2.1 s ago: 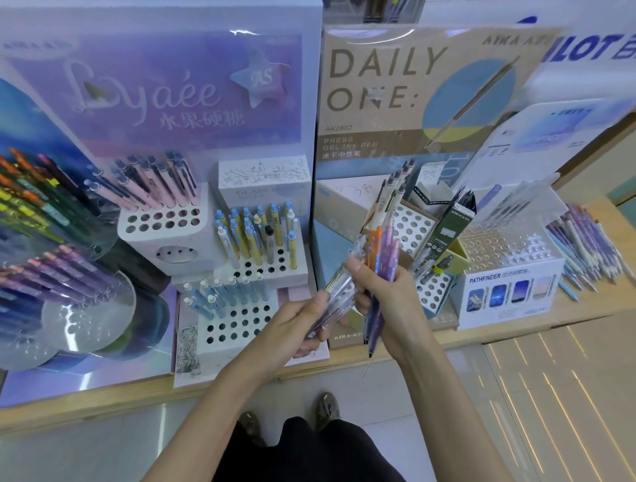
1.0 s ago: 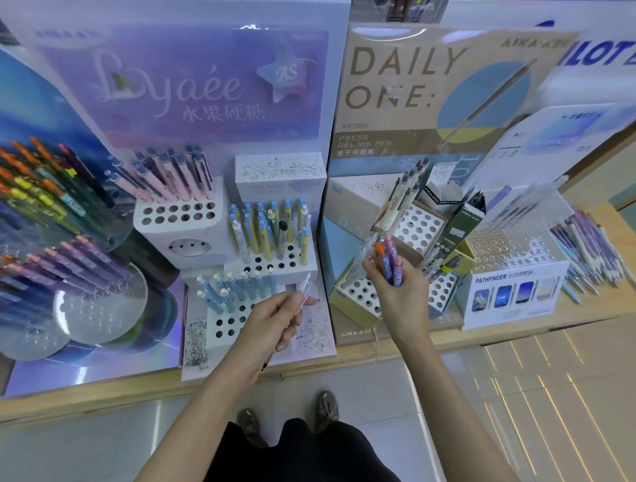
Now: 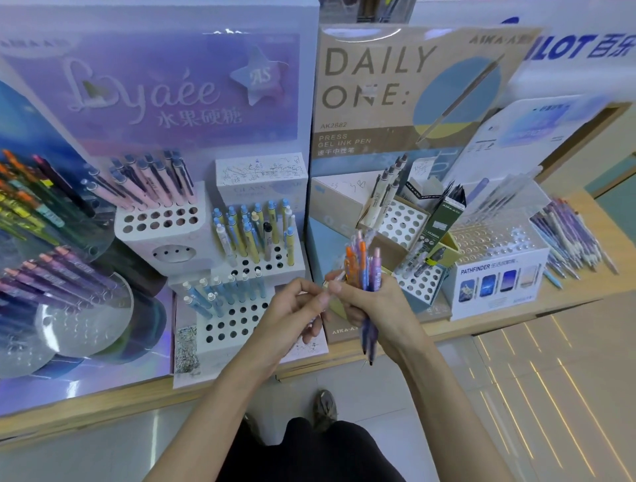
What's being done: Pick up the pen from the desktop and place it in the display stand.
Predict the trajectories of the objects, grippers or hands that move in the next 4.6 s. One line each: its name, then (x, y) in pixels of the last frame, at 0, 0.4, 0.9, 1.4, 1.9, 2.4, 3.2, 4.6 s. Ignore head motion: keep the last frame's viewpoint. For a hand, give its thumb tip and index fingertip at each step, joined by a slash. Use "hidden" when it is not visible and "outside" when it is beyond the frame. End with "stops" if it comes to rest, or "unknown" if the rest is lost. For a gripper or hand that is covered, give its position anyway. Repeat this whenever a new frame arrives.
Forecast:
clear grey gel pen: (324, 288) (364, 275) (361, 267) (342, 265) (345, 259) hidden hidden hidden
bunch of purple pens: (374, 288) (434, 271) (404, 258) (374, 255) (400, 263) (313, 272) (63, 319) (101, 292)
blue pen with orange top: (363, 273) (429, 260) (396, 255) (365, 256) (396, 250) (307, 265) (61, 304) outside
blue pens with orange tops: (352, 270) (418, 257) (388, 254) (359, 254) (388, 245) (297, 260) (46, 305) outside
left hand: (332, 291)/(325, 299) (313, 282)/(322, 279) (329, 310)/(319, 278) (331, 311)/(328, 274) (323, 293)/(326, 278) (307, 286)/(311, 294) (33, 338)/(64, 353) outside
right hand: (327, 284)/(328, 282) (390, 257)/(394, 263) (367, 256)/(374, 259) (346, 258)/(365, 267) (370, 248)/(373, 248) (296, 242)/(276, 253) (57, 292)/(70, 278) (117, 296)/(108, 294)

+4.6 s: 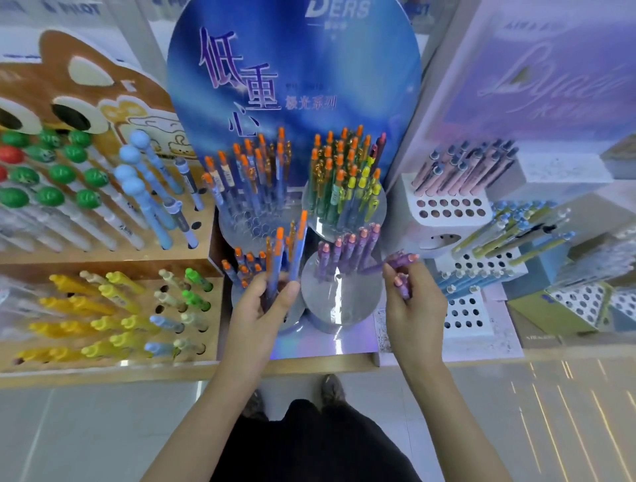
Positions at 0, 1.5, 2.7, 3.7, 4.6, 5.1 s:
bunch of purple pens: (397, 272) (344, 263) stops
blue pen with orange top: (296, 256) (218, 268) (234, 307) (292, 279) (289, 274) (288, 272)
blue pens with orange tops: (273, 270) (195, 284) (218, 302) (208, 293) (215, 286) (237, 291)
left hand: (293, 284)/(296, 280) (216, 304)/(226, 295) (219, 326)/(242, 327) (219, 301)/(227, 299) (223, 291)/(227, 292) (239, 297)/(239, 290)
right hand: (391, 277)/(389, 274) (336, 261)/(340, 284) (240, 285)/(238, 287) (304, 280)/(301, 279) (294, 274)/(294, 277) (297, 287)/(300, 273)

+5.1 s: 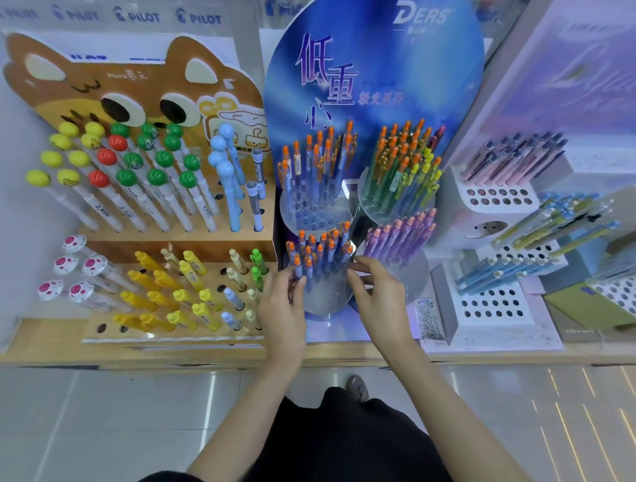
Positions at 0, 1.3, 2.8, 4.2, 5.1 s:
left hand: (299, 277)/(298, 271) (301, 273)/(297, 263) (519, 445)/(519, 446) outside outside
right hand: (352, 269)/(353, 257) (308, 264)/(314, 268) outside outside outside

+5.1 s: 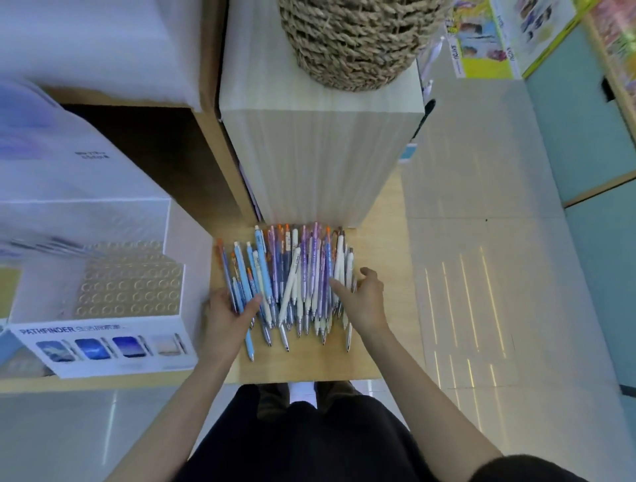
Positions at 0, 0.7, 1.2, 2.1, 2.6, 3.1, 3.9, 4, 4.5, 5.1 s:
bunch of orange-topped blue pens: (230, 278) (230, 278) (260, 257) (253, 264) (254, 274) (251, 274) (257, 253) (260, 258) (218, 303) outside
bunch of assorted pens: (334, 273) (334, 273) (330, 264) (359, 262) (365, 273) (353, 279) (337, 268) (337, 263) (283, 269) (26, 390)
purple patterned pen: hidden hidden hidden (357, 275) (364, 299) (352, 303) (334, 288) (331, 285) (276, 293) outside
light blue pen: hidden hidden hidden hidden (254, 336) (257, 288) (246, 290) (244, 291) (233, 293) outside
white gel pen: hidden hidden hidden (267, 291) (268, 297) (265, 301) (265, 272) (267, 279) (224, 336) outside
left hand: (262, 294)/(251, 290) (265, 260)/(242, 233) (301, 272)/(272, 239) (276, 271)/(240, 250) (282, 275)/(254, 277) (262, 272)/(260, 288) (287, 263)/(278, 258) (295, 274)/(282, 262) (268, 322)/(251, 320) outside
right hand: (330, 277)/(362, 268) (342, 265)/(373, 245) (315, 263)/(331, 236) (347, 253)/(352, 251) (352, 281)/(349, 278) (333, 282)/(337, 273) (314, 261)/(317, 285) (310, 257)/(312, 282) (236, 272)/(242, 277) outside

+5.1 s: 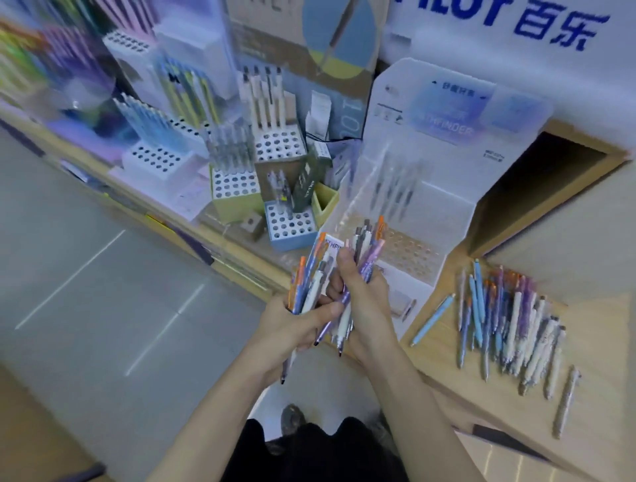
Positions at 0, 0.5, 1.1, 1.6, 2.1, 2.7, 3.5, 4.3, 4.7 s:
bunch of orange-topped blue pens: (303, 278) (177, 229) (67, 125) (7, 84) (18, 52) (21, 27) (25, 35) (15, 19) (49, 39)
bunch of assorted pens: (358, 273) (236, 229) (134, 107) (54, 50) (68, 33) (54, 35) (32, 24) (63, 50) (130, 107)
purple patterned pen: (353, 288) (228, 232) (104, 122) (31, 60) (50, 39) (44, 36) hidden hidden hidden
light blue pen: (324, 276) (204, 226) (88, 127) (32, 86) (44, 57) (44, 37) (35, 42) (53, 66) (124, 110)
white gel pen: (309, 301) (174, 241) (65, 130) outside (7, 51) (3, 29) (8, 35) outside (27, 39)
left hand: (337, 307)/(328, 318) (208, 241)/(222, 244) (104, 139)/(87, 144) (37, 103)/(23, 100) (28, 59)/(33, 71) (28, 35)/(36, 39) (31, 52)/(33, 46) (16, 24)/(28, 36) (47, 45)/(59, 57)
right hand: (338, 251)/(344, 274) (215, 193)/(210, 210) (107, 110)/(119, 113) (40, 53)/(30, 58) (58, 31)/(63, 45) (51, 33)/(52, 36) (24, 21)/(22, 29) (58, 48)/(57, 68) (131, 109)/(109, 122)

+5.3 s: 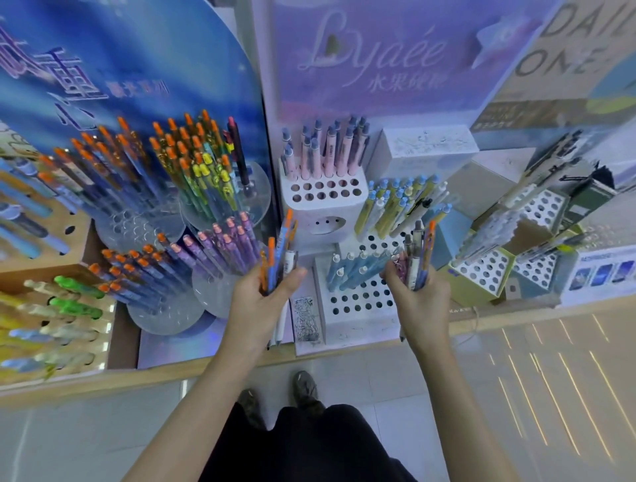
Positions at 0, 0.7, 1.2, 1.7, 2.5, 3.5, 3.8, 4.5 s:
bunch of orange-topped blue pens: (276, 256) (258, 256) (258, 259) (267, 262) (351, 255) (467, 163) (484, 161) (493, 174)
bunch of assorted pens: (416, 258) (395, 253) (408, 250) (394, 265) (433, 257) outside outside outside
light blue pen: (376, 270) (355, 271) (362, 270) (362, 270) hidden hidden hidden hidden
white gel pen: (285, 288) (279, 288) (279, 292) (287, 303) (362, 310) (605, 190) (594, 170) (596, 169)
left hand: (300, 271)/(291, 278) (293, 272)/(282, 272) (294, 275)/(286, 273) (303, 280)/(294, 281) (382, 276)/(378, 286) (476, 173)/(478, 189) (487, 163)/(504, 175) (504, 168)/(508, 174)
right hand: (388, 265)/(393, 283) (369, 259)/(381, 277) (376, 257)/(382, 273) (362, 278)/(370, 276) (384, 263)/(390, 268) outside (630, 142)/outside (620, 144)/outside

